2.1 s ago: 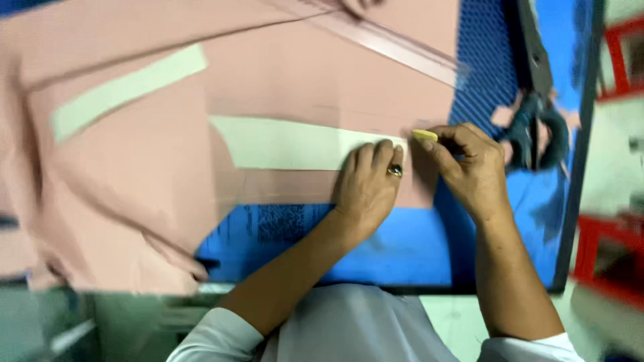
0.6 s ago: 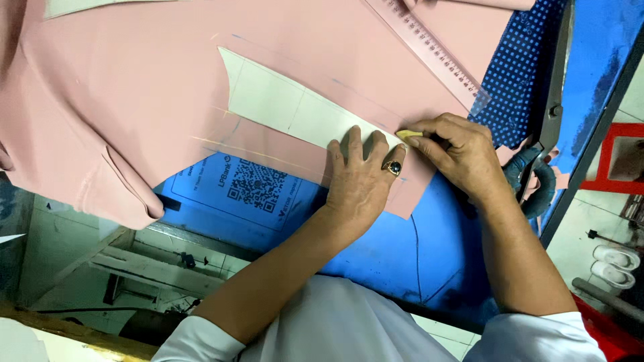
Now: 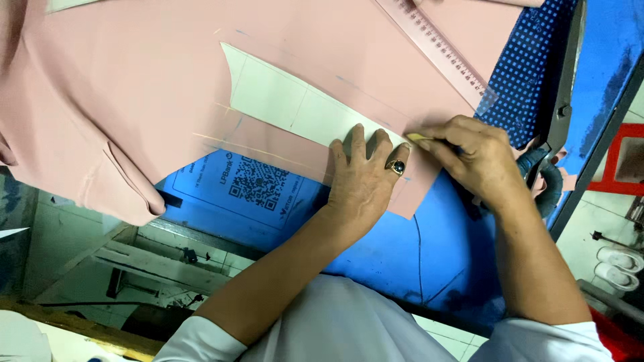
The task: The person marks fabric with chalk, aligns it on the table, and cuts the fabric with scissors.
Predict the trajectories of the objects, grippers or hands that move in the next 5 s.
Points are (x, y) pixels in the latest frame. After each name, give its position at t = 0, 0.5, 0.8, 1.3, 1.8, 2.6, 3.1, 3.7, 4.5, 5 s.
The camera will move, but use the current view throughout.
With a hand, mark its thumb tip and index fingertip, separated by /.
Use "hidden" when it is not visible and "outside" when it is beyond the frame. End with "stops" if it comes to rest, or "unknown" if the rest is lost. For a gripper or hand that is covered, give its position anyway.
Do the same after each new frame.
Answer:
yellow triangular tailor's chalk: (417, 138) (385, 122) (388, 125) (386, 117) (343, 99) (386, 133) (358, 104) (305, 80) (303, 77) (248, 53)
left hand: (376, 175)/(400, 144) (383, 177)/(396, 154) (384, 177)/(393, 158) (389, 165)/(378, 130) (388, 168)/(379, 143) (344, 142)/(303, 108) (340, 139)/(307, 98) (339, 135)/(305, 90) (324, 123)/(280, 82) (319, 123)/(283, 85)
right hand: (419, 144)/(410, 133) (383, 127)/(383, 120) (390, 135)/(385, 127) (385, 126)/(385, 113) (343, 103)/(338, 94) (388, 136)/(391, 132) (353, 107)/(361, 95) (307, 85)/(302, 77) (305, 82)/(298, 69) (251, 55)/(244, 48)

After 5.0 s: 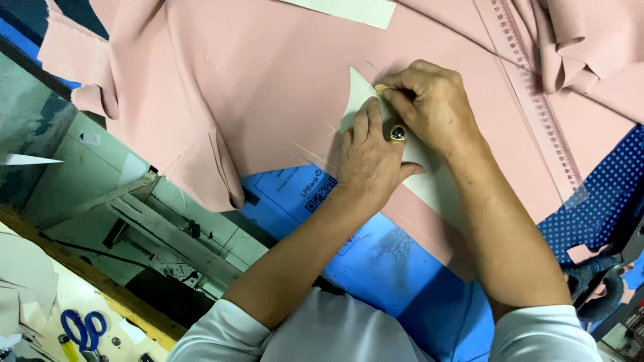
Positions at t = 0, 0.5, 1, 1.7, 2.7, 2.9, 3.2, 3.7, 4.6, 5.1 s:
yellow triangular tailor's chalk: (382, 89) (402, 92) (367, 74) (401, 78) outside (411, 41) (427, 158) (434, 163) (348, 97) (343, 115)
left hand: (416, 168)/(396, 124) (404, 147)/(390, 114) (400, 146)/(391, 117) (409, 145)/(392, 124) (404, 147)/(393, 123) (405, 148)/(392, 123) (381, 119)/(378, 119) (370, 111)/(367, 90) (372, 127)/(368, 118) (371, 117)/(363, 109)
right hand: (384, 92)/(382, 84) (404, 99)/(402, 85) (368, 83)/(369, 70) (405, 83)/(399, 86) (335, 14)/(340, 3) (405, 44)/(409, 47) (431, 158)/(432, 159) (429, 162)/(435, 169) (345, 106)/(354, 102) (341, 126)/(346, 116)

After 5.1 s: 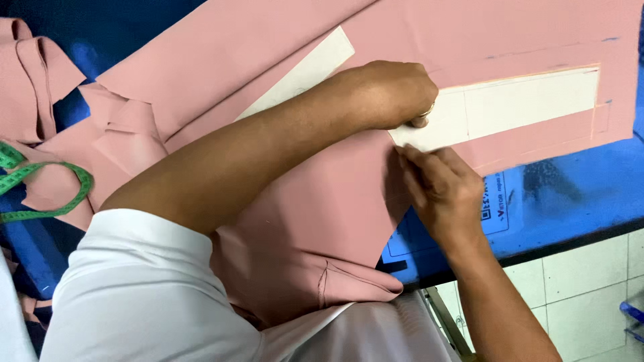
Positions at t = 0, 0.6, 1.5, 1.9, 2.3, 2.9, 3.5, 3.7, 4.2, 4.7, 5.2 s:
yellow triangular tailor's chalk: (399, 149) (400, 149) (385, 129) hidden hidden hidden (563, 134) (630, 122) outside outside outside
wide white paper collar pattern with a pointed tip: (491, 107) (491, 107) (491, 107) (491, 107) (491, 107) (491, 107) (491, 107) (491, 107) (495, 103) (396, 36) (300, 3)
left hand: (409, 119)/(396, 120) (414, 124)/(404, 117) (411, 122)/(402, 123) (381, 111)/(402, 126) (383, 102)/(395, 121) (398, 126)/(408, 132) (439, 156)/(391, 122) (439, 153)/(378, 127) (470, 131)/(448, 76) (352, 41)/(354, 19) outside
right hand: (406, 157)/(405, 148) (405, 160)/(409, 152) (394, 138)/(398, 125) (381, 124)/(379, 120) (372, 114)/(359, 109) (323, 280)/(307, 268) (557, 125)/(545, 119) (615, 117)/(602, 115) (633, 43)/(616, 29) outside outside

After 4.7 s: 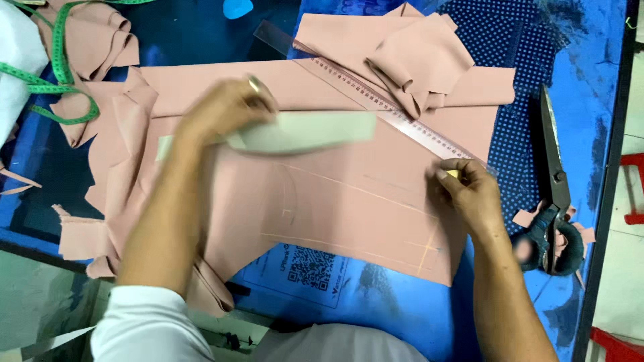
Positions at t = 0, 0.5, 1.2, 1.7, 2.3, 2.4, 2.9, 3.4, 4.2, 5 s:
yellow triangular tailor's chalk: (451, 175) (453, 149) (457, 143) stops
wide white paper collar pattern with a pointed tip: (300, 131) (267, 85) stops
smaller pink fabric piece: (421, 60) (421, 60) (528, 128) (322, 205) (328, 199) (328, 199) (328, 207) (309, 215) (335, 232) (345, 252)
left hand: (271, 120)/(278, 109) (373, 70)/(374, 53) (367, 64)/(359, 61) (244, 178)/(234, 173) (286, 205)/(300, 170) (279, 203)/(310, 172) (339, 187)/(337, 182) (149, 152)/(145, 164) (247, 206)/(234, 202) (319, 262)/(312, 238)
right hand: (436, 172)/(440, 165) (430, 147)/(450, 139) (434, 106)/(502, 67) (432, 215)/(431, 213) (408, 243)/(412, 235) (387, 252)/(388, 242) (372, 261)/(375, 251) (416, 259)/(414, 229) (445, 252)/(445, 260) (429, 320)/(420, 312)

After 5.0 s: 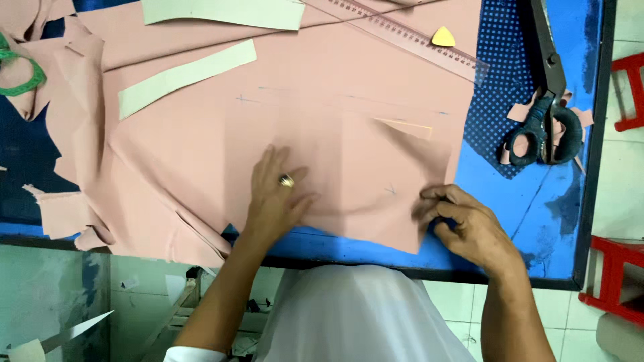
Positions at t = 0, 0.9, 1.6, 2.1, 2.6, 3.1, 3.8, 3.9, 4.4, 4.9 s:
left hand: (312, 192)/(302, 168) (227, 156)/(211, 159) (231, 140)/(217, 135) (240, 138)/(226, 135) (236, 128)/(226, 131) (241, 126)/(231, 128) (242, 127)/(230, 125) (237, 123)/(223, 120) (237, 122)/(238, 117) (225, 140)/(210, 121)
right hand: (431, 224)/(421, 219) (432, 173)/(441, 174) (427, 171)/(435, 171) (419, 179)/(410, 172) (444, 156)/(442, 149) (449, 150)/(446, 142) (448, 148)/(447, 143) (441, 142)/(439, 139) (333, 137)/(332, 130) (328, 145)/(334, 125)

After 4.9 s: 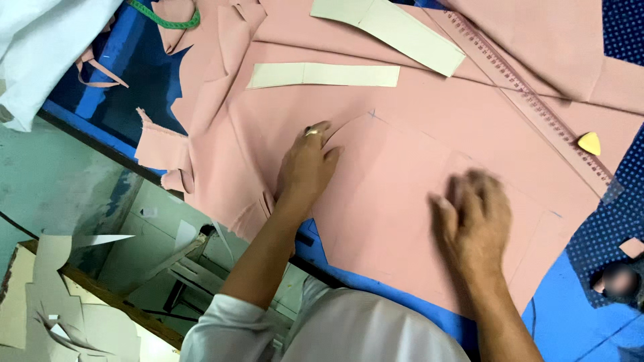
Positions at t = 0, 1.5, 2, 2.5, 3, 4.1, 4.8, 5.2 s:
smaller pink fabric piece: (423, 216) (423, 216) (423, 216) (424, 222) (427, 224) (434, 225) (409, 225) (412, 227)
left hand: (339, 150)/(331, 127) (407, 197)/(401, 150) (501, 253)/(515, 232) (504, 255)/(517, 236) (502, 256)/(514, 237) (518, 227)/(517, 223) (513, 215)/(518, 207) (512, 223)/(521, 221)
right hand: (437, 200)/(451, 184) (474, 226)/(535, 210) (527, 319)/(544, 323) (514, 305)/(517, 305) (516, 314)/(514, 293) (537, 310)/(561, 293) (537, 288)/(574, 280) (535, 284)/(570, 277)

